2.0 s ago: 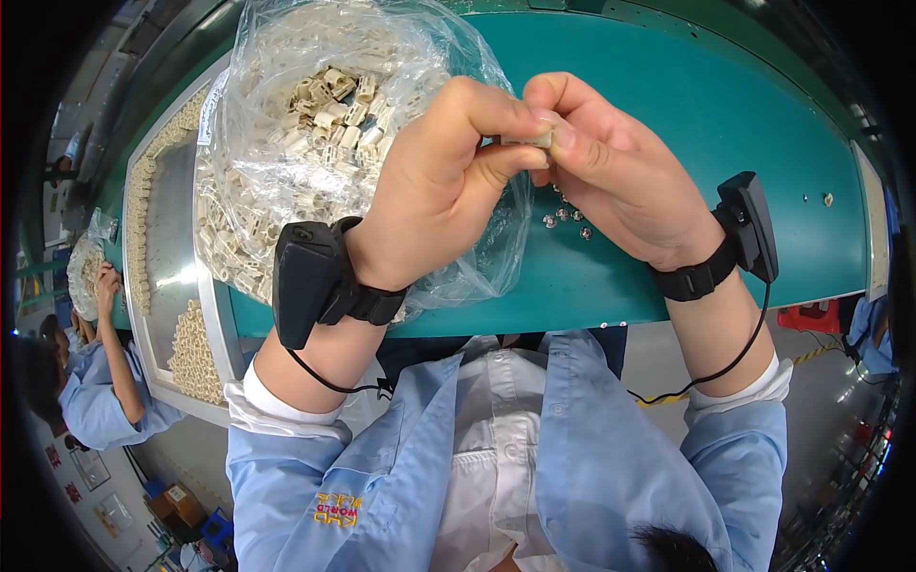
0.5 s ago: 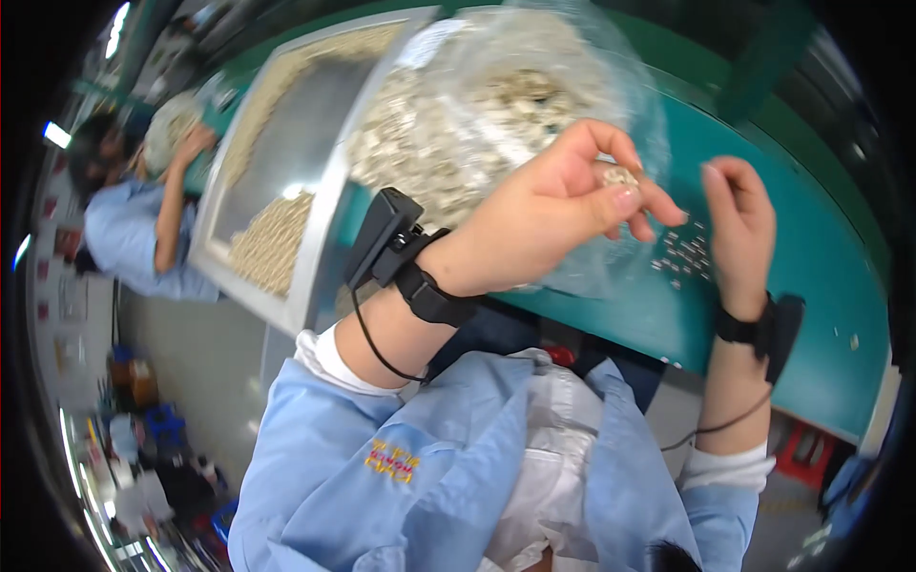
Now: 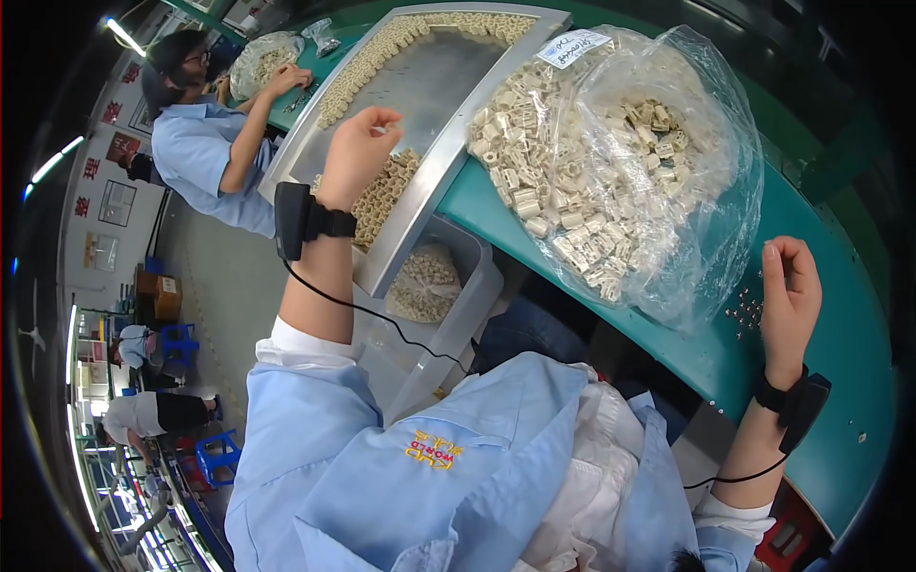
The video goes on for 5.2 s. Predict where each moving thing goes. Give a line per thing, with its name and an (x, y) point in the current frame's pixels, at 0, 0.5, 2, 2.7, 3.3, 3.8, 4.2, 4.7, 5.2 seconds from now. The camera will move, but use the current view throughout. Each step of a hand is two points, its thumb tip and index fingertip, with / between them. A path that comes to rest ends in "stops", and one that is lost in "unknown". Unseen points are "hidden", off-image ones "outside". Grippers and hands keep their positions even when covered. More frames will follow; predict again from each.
cream plastic socket housing: hidden hidden (737, 201) (746, 250) (745, 227) (750, 245) (751, 243) (755, 217) (712, 156)
left hand: (402, 132)/(398, 121) (392, 142)/(387, 139) (745, 217)/(746, 197) (737, 259)/(756, 241) (751, 223)/(754, 225) (751, 236)/(753, 236) (750, 233)/(753, 233) (752, 195)/(770, 205) (714, 155)/(726, 145)
right hand: (769, 248)/(768, 250) (762, 247)/(762, 250) (742, 287)/(744, 279) (775, 261)/(770, 248) (771, 263)/(765, 248) (765, 256)/(760, 246) (757, 252)/(753, 246) (767, 259)/(768, 242) (779, 236)/(773, 230)

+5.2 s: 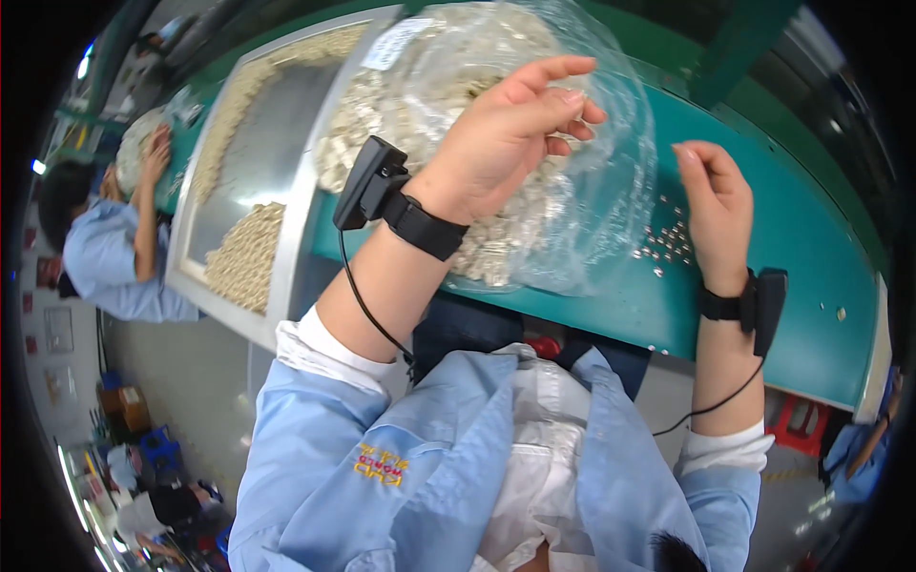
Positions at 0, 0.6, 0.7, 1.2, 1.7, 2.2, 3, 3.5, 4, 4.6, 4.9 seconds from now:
small round metal contact: hidden hidden hidden hidden hidden hidden hidden hidden (656, 293) (640, 333) (688, 214)
left hand: (572, 96)/(588, 79) (273, 165)/(266, 162) (277, 178)/(270, 174) (266, 167)/(264, 164) (547, 103)/(538, 90) (651, 150)/(649, 142) (641, 174)/(638, 169) (645, 168)/(640, 162) (648, 152)/(642, 147) (655, 133)/(664, 141) (649, 136)/(660, 145)
right hand: (683, 155)/(675, 150) (666, 168)/(665, 168) (664, 169)/(661, 169) (662, 169)/(661, 170) (668, 155)/(664, 156) (672, 192)/(674, 187) (667, 249)/(674, 242) (692, 278)/(691, 257) (657, 323)/(665, 292) (645, 344)/(652, 331) (691, 229)/(692, 230)

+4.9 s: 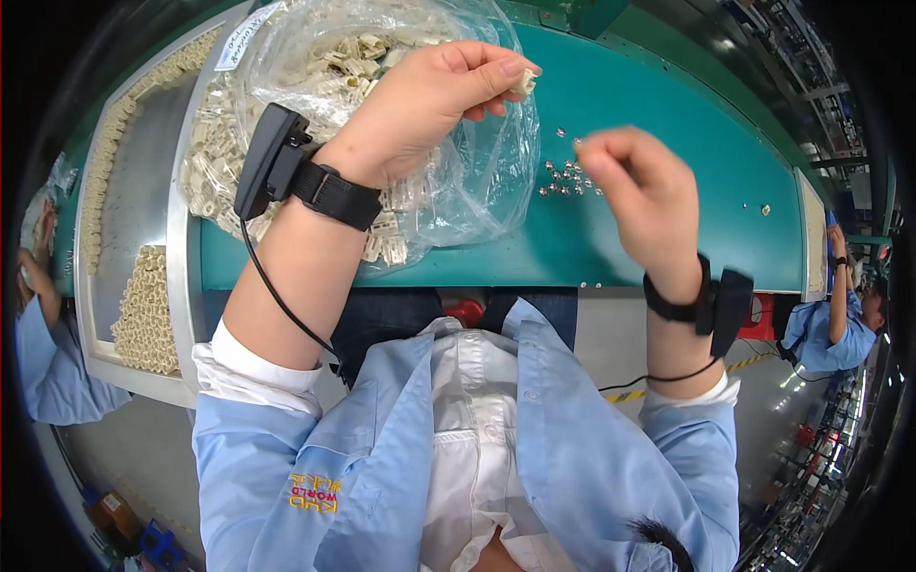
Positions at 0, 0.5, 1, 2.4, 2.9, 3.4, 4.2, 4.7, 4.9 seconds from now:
cream plastic socket housing: (524, 82) (527, 90) (535, 102) hidden hidden hidden hidden hidden hidden
left hand: (516, 70)/(531, 78) (524, 73)/(534, 79) (535, 86)/(540, 87) (146, 182)/(143, 170) (153, 224)/(147, 213) (151, 223)/(151, 224) (406, 98)/(389, 86) (516, 95)/(508, 79) (513, 94)/(510, 78)
right hand: (583, 158)/(585, 159) (545, 90)/(540, 92) (548, 98)/(533, 98) (539, 90)/(531, 92) (521, 101)/(522, 106) (519, 103)/(518, 108) (545, 75)/(542, 81) (571, 155)/(570, 142) (577, 208)/(571, 185)

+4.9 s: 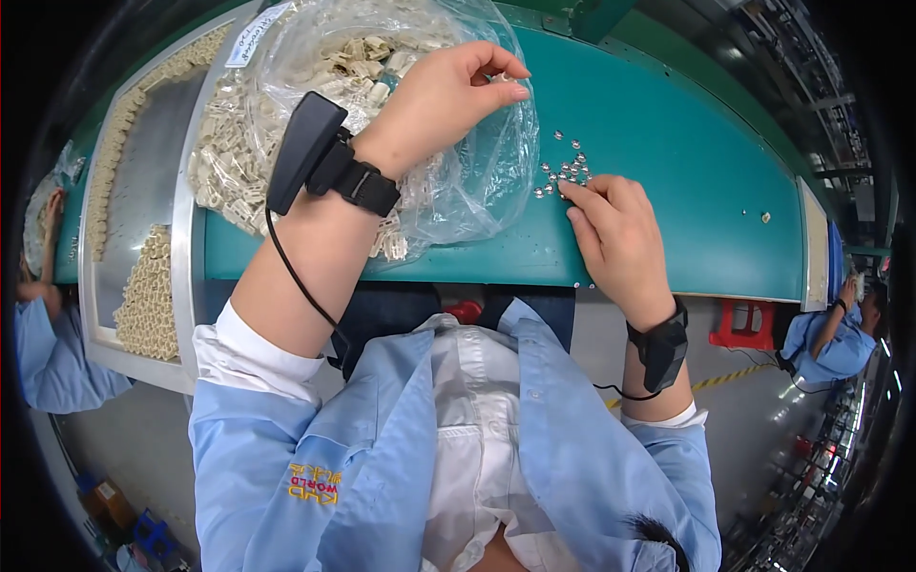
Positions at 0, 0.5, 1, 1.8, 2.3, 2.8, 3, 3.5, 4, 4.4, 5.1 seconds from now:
cream plastic socket housing: (508, 80) (522, 88) (526, 100) (527, 91) (530, 93) (541, 106) (546, 108) (543, 106) (530, 115) (544, 102) (475, 60)
small round metal contact: hidden (558, 260) (560, 275) (573, 117) (547, 94) hidden hidden hidden hidden hidden hidden
left hand: (518, 94)/(516, 77) (540, 106)/(534, 85) (543, 117)/(536, 94) (534, 102)/(538, 80) (534, 97)/(537, 84) (537, 103)/(542, 95) (540, 103)/(543, 97) (535, 97)/(539, 94) (529, 80)/(531, 108) (531, 66)/(552, 98) (474, 63)/(490, 49)
right hand: (579, 212)/(574, 188) (565, 299)/(570, 263) (566, 293)/(570, 274) (585, 135)/(579, 124) (560, 92)/(548, 83) (564, 108)/(551, 108) (569, 108)/(556, 106) (567, 110)/(555, 100) (545, 124)/(545, 114) (586, 121)/(571, 95) (572, 73)/(563, 71)

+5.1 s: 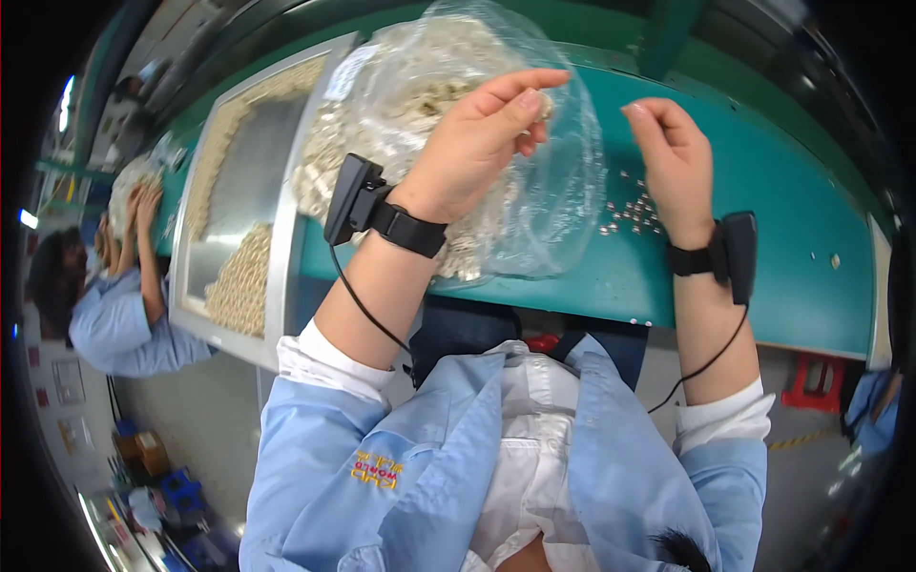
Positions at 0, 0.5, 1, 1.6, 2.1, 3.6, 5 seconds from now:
small round metal contact: hidden hidden hidden hidden hidden (630, 231) (638, 136)
left hand: (543, 107)/(556, 94) (262, 176)/(260, 163) (280, 211)/(275, 200) (427, 98)/(424, 87) (517, 132)/(500, 117) (622, 137)/(611, 133) (622, 139)/(629, 129)
right hand: (632, 114)/(626, 112) (628, 126)/(623, 127) (624, 128)/(620, 129) (661, 109)/(654, 106) (655, 105)/(651, 110) (650, 258)/(645, 240) (648, 141)/(640, 135)

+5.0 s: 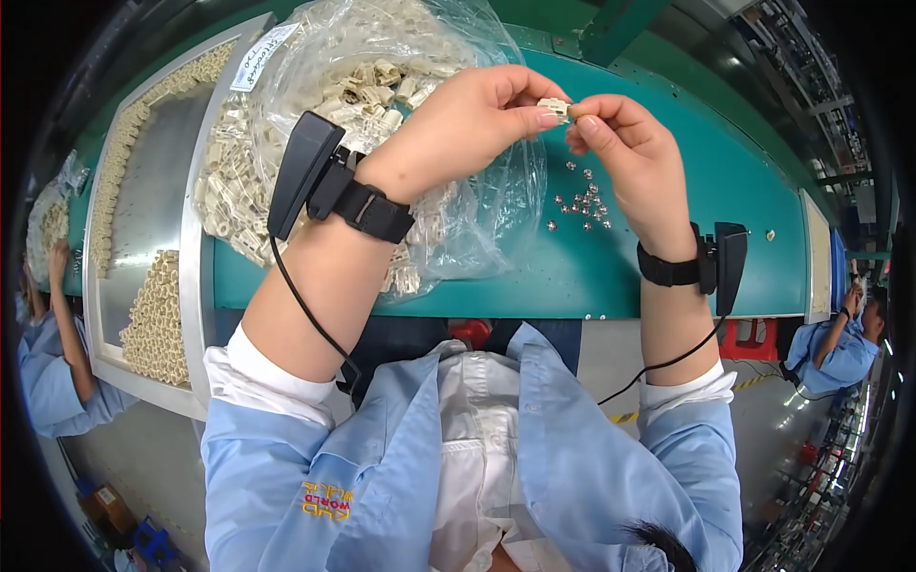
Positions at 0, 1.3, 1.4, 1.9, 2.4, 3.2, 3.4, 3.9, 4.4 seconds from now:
cream plastic socket housing: (554, 110) (555, 148) (553, 149) (568, 142) (486, 62) hidden hidden hidden hidden
left hand: (555, 120)/(561, 109) (557, 149)/(564, 136) (554, 148)/(563, 137) (567, 148)/(583, 126) (491, 91)/(478, 62) (169, 225)/(161, 220) (165, 227)/(159, 226) (375, 89)/(378, 66) (362, 117)/(379, 92)
right hand: (584, 122)/(573, 115) (569, 155)/(565, 159) (566, 156)/(563, 158) (587, 144)/(572, 144) (588, 116)/(583, 126) (551, 146)/(562, 155) (548, 148)/(559, 157) (554, 134)/(564, 144) (554, 134)/(561, 144)

